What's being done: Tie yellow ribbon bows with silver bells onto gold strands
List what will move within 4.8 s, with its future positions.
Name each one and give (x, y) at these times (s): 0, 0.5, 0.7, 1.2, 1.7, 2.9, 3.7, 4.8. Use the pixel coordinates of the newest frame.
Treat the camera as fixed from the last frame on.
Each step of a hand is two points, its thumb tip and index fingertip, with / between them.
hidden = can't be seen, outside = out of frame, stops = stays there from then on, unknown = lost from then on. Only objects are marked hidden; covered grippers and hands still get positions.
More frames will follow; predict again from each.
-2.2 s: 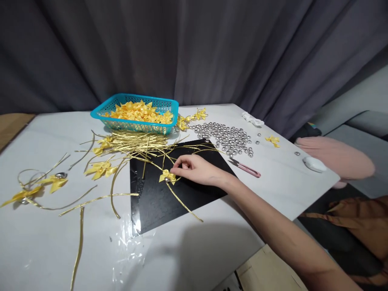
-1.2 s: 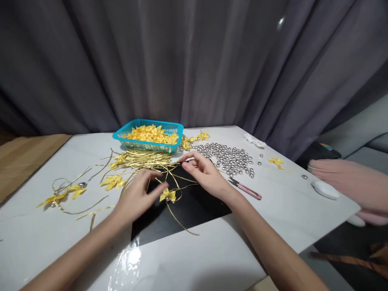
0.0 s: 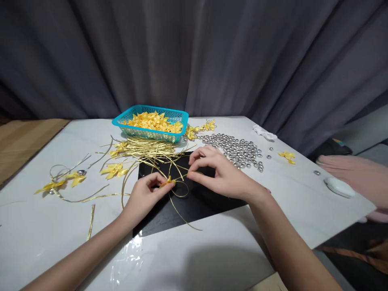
yellow ribbon bow with silver bell and thread: (169, 183) (168, 183) (168, 183) (171, 185) (165, 176) (172, 176) (168, 175) (163, 173)
left hand: (175, 184)/(165, 186) (174, 183)/(170, 180) (175, 183)/(170, 182) (176, 184)/(170, 183) (170, 177)/(165, 175) (171, 177)/(169, 177) (169, 176)/(168, 176) (161, 171)/(160, 174)
right hand: (188, 175)/(192, 180) (200, 198)/(195, 204) (206, 195)/(195, 201) (197, 157)/(196, 143) (167, 175)/(171, 176) (165, 182)/(171, 184) (165, 182)/(168, 181) (171, 176)/(170, 173)

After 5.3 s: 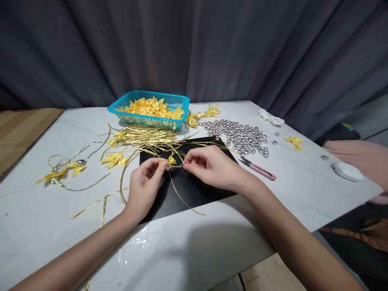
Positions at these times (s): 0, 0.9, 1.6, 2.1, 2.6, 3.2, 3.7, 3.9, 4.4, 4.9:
yellow ribbon bow with silver bell and thread: (170, 162) (182, 173) (174, 170) (174, 170) (174, 169) (184, 180) (175, 173) stops
left hand: (170, 161)/(169, 164) (181, 172)/(180, 175) (175, 166)/(175, 169) (175, 166)/(174, 169) (176, 166)/(173, 169) (186, 178)/(185, 183) (177, 168)/(176, 171) stops
right hand: (184, 165)/(186, 171) (183, 161)/(186, 164) (179, 173)/(177, 179) (181, 175)/(180, 182) (185, 166)/(185, 170) (181, 166)/(182, 171) (180, 174)/(178, 177) (178, 176)/(179, 180) (180, 178)/(181, 183) (177, 182)/(180, 185)

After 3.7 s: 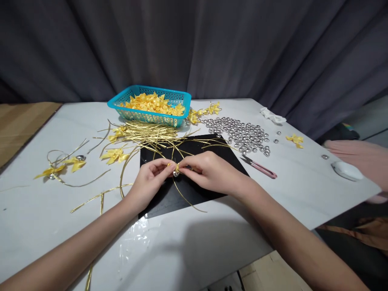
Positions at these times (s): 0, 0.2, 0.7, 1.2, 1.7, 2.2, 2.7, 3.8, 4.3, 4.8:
yellow ribbon bow with silver bell and thread: (176, 170) (176, 169) (176, 169) (175, 169) (177, 169) (176, 170) (178, 170) (172, 162) (172, 171) (172, 159)
left hand: (179, 165)/(178, 169) (178, 164)/(177, 168) (178, 165)/(176, 169) (178, 165)/(175, 168) (178, 164)/(175, 168) (179, 165)/(176, 169) (181, 165)/(178, 170) (173, 157)/(172, 161) (174, 157)/(175, 160) (177, 161)/(170, 154)
right hand: (182, 171)/(180, 174) (180, 173)/(181, 177) (182, 175)/(183, 181) (179, 179)/(181, 182) (183, 151)/(185, 154) (171, 164)/(175, 164) (185, 143)/(186, 148) (224, 152)/(221, 160) (177, 152)/(181, 158) (176, 161)/(179, 162)

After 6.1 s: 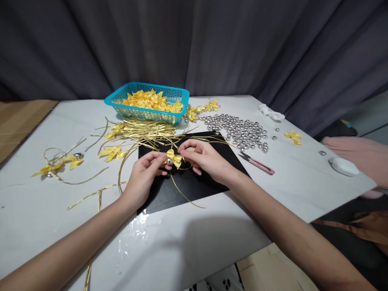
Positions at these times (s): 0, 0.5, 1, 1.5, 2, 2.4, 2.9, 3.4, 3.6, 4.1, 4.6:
left hand: (171, 155)/(169, 158) (174, 159)/(174, 160) (168, 154)/(168, 154) (175, 160)/(171, 157) (171, 160)/(169, 158) (173, 162)/(168, 160) (168, 158)/(158, 162) (167, 157)/(159, 162) (167, 157)/(160, 162) (170, 159)/(161, 158) (175, 163)/(170, 157)
right hand: (178, 151)/(178, 153) (178, 156)/(180, 157) (177, 164)/(181, 169) (178, 154)/(177, 157) (177, 151)/(184, 157) (182, 151)/(185, 151) (174, 166)/(174, 162) (171, 167)/(172, 167) (168, 171)/(164, 165) (169, 171)/(166, 169) (178, 153)/(180, 156)

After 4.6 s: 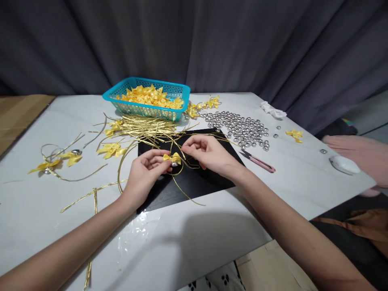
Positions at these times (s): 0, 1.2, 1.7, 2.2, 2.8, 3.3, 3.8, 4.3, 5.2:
yellow ribbon bow with silver bell and thread: (173, 160) (181, 156) (182, 172) (173, 173) (172, 178) (173, 180) (176, 175) (170, 160) (179, 157)
pink thread snips: (258, 161) (258, 161) (258, 161) (257, 162) (257, 163) (256, 156) (225, 164) (236, 160) (236, 160)
left hand: (175, 160)/(170, 154) (165, 171)/(176, 162) (179, 168)/(183, 153) (184, 172)/(184, 167) (183, 175)/(186, 163) (184, 178)/(187, 166) (186, 176)/(183, 158) (171, 155)/(163, 157) (181, 163)/(175, 159)
right hand: (178, 150)/(180, 153) (184, 159)/(189, 159) (178, 166)/(180, 169) (199, 149)/(201, 150) (251, 161)/(250, 160) (249, 155)/(250, 154) (222, 165)/(221, 164) (170, 148)/(172, 155) (180, 146)/(185, 154)

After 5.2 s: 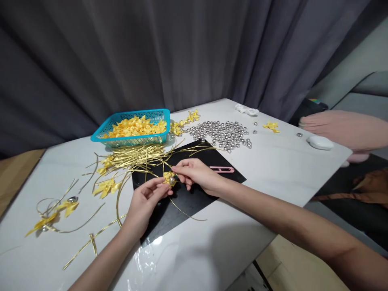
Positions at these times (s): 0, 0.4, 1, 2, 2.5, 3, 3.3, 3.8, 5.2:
yellow ribbon bow with silver bell and thread: (170, 179) (165, 177) (166, 180) (170, 195) (169, 193) (169, 184) (167, 182) (163, 191) (165, 180)
left hand: (173, 184)/(168, 181) (170, 182)/(166, 184) (169, 181)/(166, 182) (179, 194)/(174, 179) (178, 189)/(174, 185) (173, 184)/(170, 179) (168, 182)/(166, 179) stops
right hand: (169, 168)/(175, 174) (165, 172)/(172, 177) (171, 171)/(176, 175) (167, 173)/(169, 183) (174, 158)/(177, 162) (190, 134)/(190, 139) (169, 166)/(170, 169) (163, 181)/(167, 187) (163, 182)/(173, 182)

